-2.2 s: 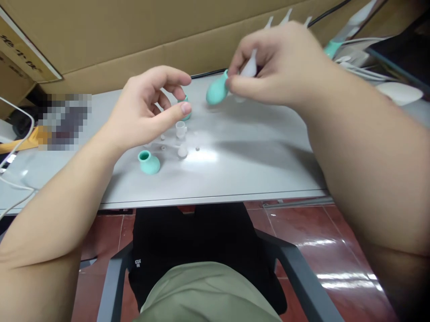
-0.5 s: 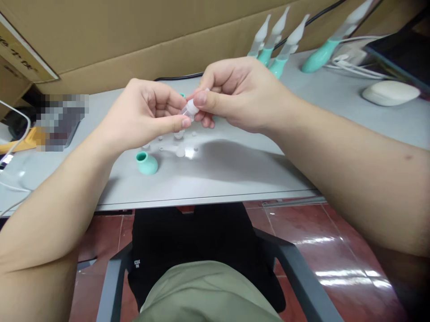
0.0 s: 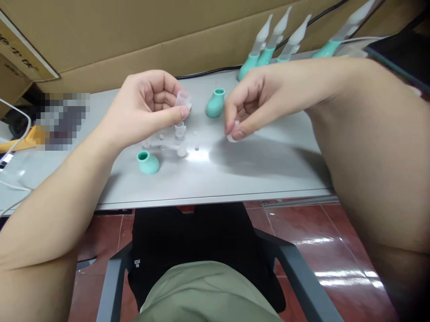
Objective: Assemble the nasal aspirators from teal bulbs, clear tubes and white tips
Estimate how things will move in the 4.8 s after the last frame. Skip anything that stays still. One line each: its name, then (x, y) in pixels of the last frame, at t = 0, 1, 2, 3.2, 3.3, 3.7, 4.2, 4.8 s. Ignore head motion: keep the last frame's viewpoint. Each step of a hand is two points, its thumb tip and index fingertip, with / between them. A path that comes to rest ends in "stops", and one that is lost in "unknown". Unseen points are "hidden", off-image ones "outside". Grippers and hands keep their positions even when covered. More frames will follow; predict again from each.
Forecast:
clear tube: (183, 104) (181, 99) (188, 99) (188, 102) (187, 102) (184, 102) (188, 105) (190, 112)
white tip: (232, 135) (236, 145) stops
small white valve cap: hidden (189, 95) (193, 99) (195, 103) (196, 103) (219, 102) hidden hidden
left hand: (203, 115)/(182, 102) (212, 107)/(184, 101) (216, 110)/(195, 98) (212, 113)/(192, 104) (215, 114)/(192, 105) (207, 112)/(189, 104) (210, 115)/(191, 108) (204, 125)/(196, 92)
right hand: (226, 143)/(226, 133) (169, 106)/(192, 102) (175, 100)/(200, 103) (182, 106)/(201, 104) (186, 106)/(201, 104) (211, 104)/(224, 101) (230, 128)/(231, 125) (180, 120)/(182, 112)

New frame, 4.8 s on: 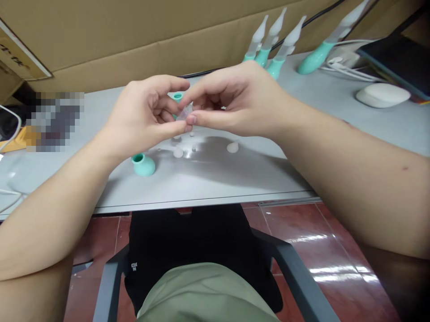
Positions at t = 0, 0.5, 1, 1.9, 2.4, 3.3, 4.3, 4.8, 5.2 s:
clear tube: (186, 114) (218, 129) (211, 134) stops
white tip: (233, 147) (233, 147) (233, 147) (190, 109) (187, 94) (186, 95) (186, 92) (189, 101) (188, 105)
left hand: (201, 126)/(193, 92) (192, 121)/(190, 106) (191, 121)/(190, 107) (199, 121)/(199, 95) (196, 92)/(181, 92) (193, 99)/(181, 85) (199, 99)/(180, 89) (208, 109)/(184, 100) (200, 116)/(178, 101)
right hand: (176, 121)/(179, 112) (215, 130)/(217, 130) (234, 145)/(231, 138) (164, 101)/(192, 106) (167, 96)/(178, 98) (175, 93)/(188, 98) (173, 100)/(187, 102) (165, 113)/(194, 99) (180, 114)/(195, 107)

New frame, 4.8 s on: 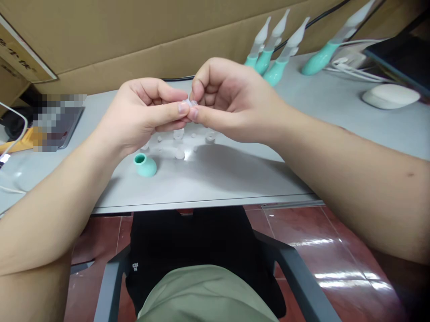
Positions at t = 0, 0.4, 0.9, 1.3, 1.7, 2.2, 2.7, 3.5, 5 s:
white tip: (189, 104) (189, 107) (181, 101) (183, 107) (184, 107) (204, 132) (216, 149) stops
tiny white insert: hidden (194, 109) (224, 137) (230, 144) (236, 151) stops
white tip: hidden hidden hidden hidden hidden hidden hidden (144, 129) (141, 106)
left hand: (208, 112)/(185, 102) (200, 118)/(179, 104) (190, 106)/(179, 99) (184, 110)/(183, 110) (182, 125)/(195, 90) (204, 141)/(198, 109) (164, 97)/(174, 89) (136, 105)/(134, 102) (150, 110)/(134, 104)
right hand: (166, 115)/(195, 102) (181, 116)/(196, 109) (225, 133)/(224, 136) (241, 145)/(235, 151) (221, 105)/(215, 109) (202, 123)/(197, 128) (211, 139)/(215, 143) (195, 116)/(201, 127) (165, 119)/(160, 129)

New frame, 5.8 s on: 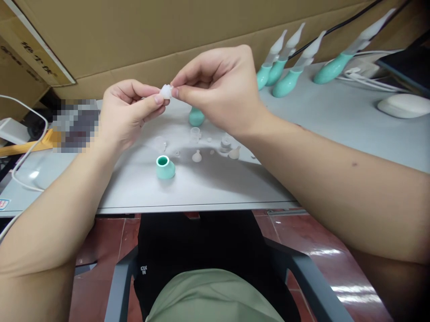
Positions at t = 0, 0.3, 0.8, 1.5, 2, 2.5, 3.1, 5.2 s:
white tip: (166, 91) (165, 93) (172, 106) (173, 111) (172, 109) (166, 95) (168, 99) (163, 132)
left hand: (165, 102)/(148, 98) (165, 104)/(148, 100) (172, 116)/(158, 105) (191, 96)/(168, 92) (166, 121)/(159, 103) (167, 108)/(152, 93) (171, 102)/(157, 99) (159, 138)/(163, 132)
right hand: (158, 79)/(174, 91) (165, 93)/(167, 94) (166, 111)/(178, 98) (159, 107)/(179, 105) (153, 95)/(181, 103) (143, 75)/(177, 96) (104, 98)/(142, 100) unknown

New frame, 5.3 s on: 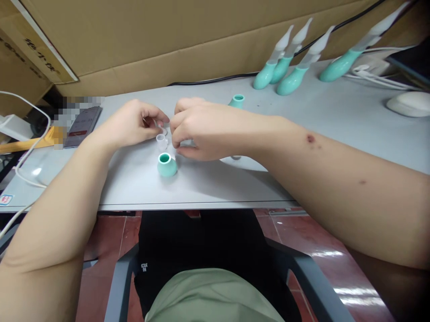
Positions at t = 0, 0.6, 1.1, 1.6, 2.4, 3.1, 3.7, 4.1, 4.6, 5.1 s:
clear tube: (162, 142) (162, 142) (164, 142) (166, 126) (173, 114) (172, 113) (174, 116) (173, 118) (171, 115) (171, 113)
small white valve cap: hidden hidden hidden (170, 129) (174, 109) (174, 109) (173, 111) (173, 113) (171, 109) (171, 110)
left hand: (160, 136)/(166, 130) (160, 121)/(163, 117) (158, 148)/(156, 146) (170, 133)/(161, 131) (175, 121)/(168, 113) (174, 122)/(168, 114) (184, 130)/(171, 121) (180, 131)/(171, 122) (178, 122)/(168, 120) (178, 123)/(170, 121)
right hand: (183, 141)/(193, 154) (185, 139)/(197, 152) (189, 143)/(199, 153) (173, 127)/(177, 136) (163, 117)/(178, 108) (172, 113)/(180, 111) (168, 120)/(172, 113) (172, 116)/(173, 115) (161, 123)/(175, 112) (168, 119)/(171, 112)

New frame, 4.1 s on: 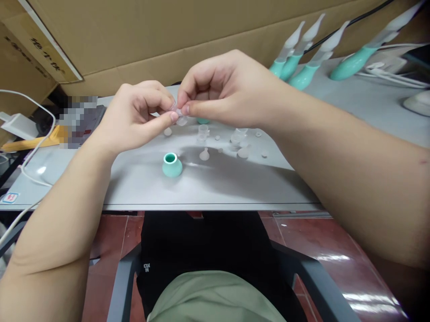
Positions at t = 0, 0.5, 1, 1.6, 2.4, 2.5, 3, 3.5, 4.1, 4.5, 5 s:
clear tube: (180, 116) (178, 113) (178, 112) (180, 113) (176, 102) (175, 100) (177, 103) (177, 100) (182, 105) (195, 79) (194, 83)
small white valve cap: (180, 112) (178, 108) (178, 109) (177, 105) (175, 101) (173, 98) hidden hidden hidden (195, 77) (196, 81)
left hand: (187, 130)/(177, 121) (185, 120)/(174, 119) (185, 122)/(176, 120) (189, 121)/(176, 124) (180, 108)/(172, 107) (179, 103)/(170, 108) (177, 103)/(165, 110) (185, 99)/(170, 108) (196, 104)/(172, 112) (169, 121)/(175, 72) (170, 188)/(192, 171)
right hand: (179, 115)/(180, 113) (168, 122)/(183, 111) (175, 118)/(179, 110) (165, 125)/(183, 109) (173, 118)/(177, 98) (173, 114)/(183, 98) (184, 111)/(183, 105) (168, 110)/(172, 103) (178, 120)/(171, 110) (170, 99)/(164, 83) (191, 97)/(184, 88)

